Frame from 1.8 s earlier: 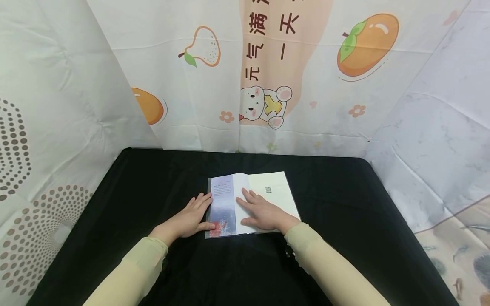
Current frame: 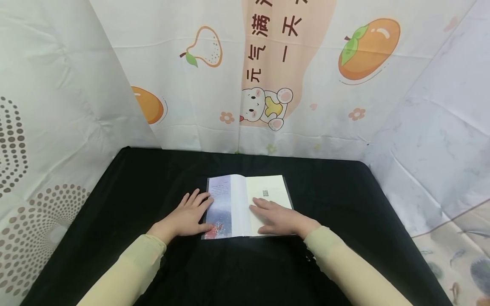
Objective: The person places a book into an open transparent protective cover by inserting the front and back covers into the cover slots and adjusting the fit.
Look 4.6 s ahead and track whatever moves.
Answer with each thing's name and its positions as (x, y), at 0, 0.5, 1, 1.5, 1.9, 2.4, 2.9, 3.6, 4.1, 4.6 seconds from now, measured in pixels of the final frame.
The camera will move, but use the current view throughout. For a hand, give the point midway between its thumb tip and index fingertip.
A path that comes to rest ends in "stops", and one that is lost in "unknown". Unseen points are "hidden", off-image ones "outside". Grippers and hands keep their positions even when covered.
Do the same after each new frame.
transparent book cover: (249, 207) (249, 207) (249, 207) (247, 207) (243, 206) (241, 205) stops
left hand: (217, 214) (229, 221) (241, 231) (235, 227) (229, 223) (224, 221) (230, 222) (259, 229) (267, 230) (267, 228)
right hand: (259, 220) (278, 220) (287, 221) (289, 225) stops

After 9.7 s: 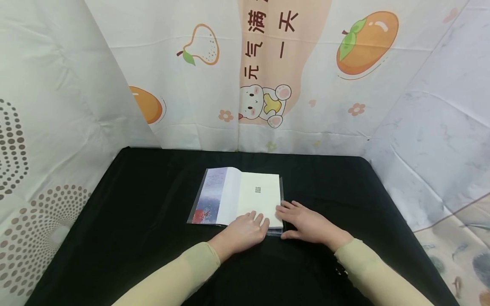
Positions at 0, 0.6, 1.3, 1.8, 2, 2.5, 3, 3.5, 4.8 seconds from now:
left hand: (269, 227) (269, 229) (267, 218) (261, 209) (260, 208) (258, 207) (252, 206) (248, 206) (230, 207)
right hand: (284, 226) (282, 221) (280, 207) (283, 214) (280, 217) (277, 223) stops

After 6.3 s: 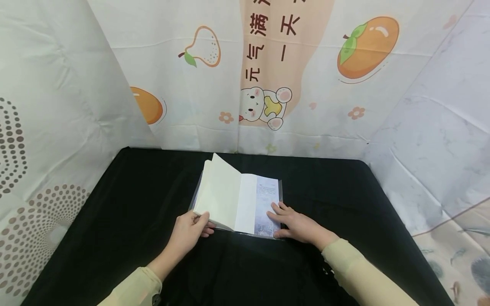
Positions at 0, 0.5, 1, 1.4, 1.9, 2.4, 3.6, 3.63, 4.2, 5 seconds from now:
left hand: (212, 219) (208, 222) (203, 227) (203, 229) (202, 232) (198, 237) (250, 223) (250, 223) (257, 225) (255, 227)

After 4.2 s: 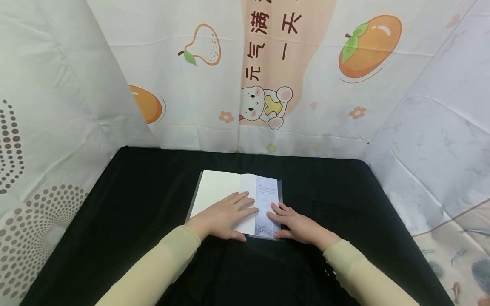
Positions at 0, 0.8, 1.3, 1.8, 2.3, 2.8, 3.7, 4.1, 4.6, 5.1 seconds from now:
book with lavender cover: (236, 203) (236, 203) (233, 205) (229, 208) (227, 213) (226, 213) (225, 212) stops
transparent book cover: (236, 205) (237, 205) (235, 207) (231, 210) (229, 214) (229, 214) (230, 214) (238, 214) (262, 214) hidden

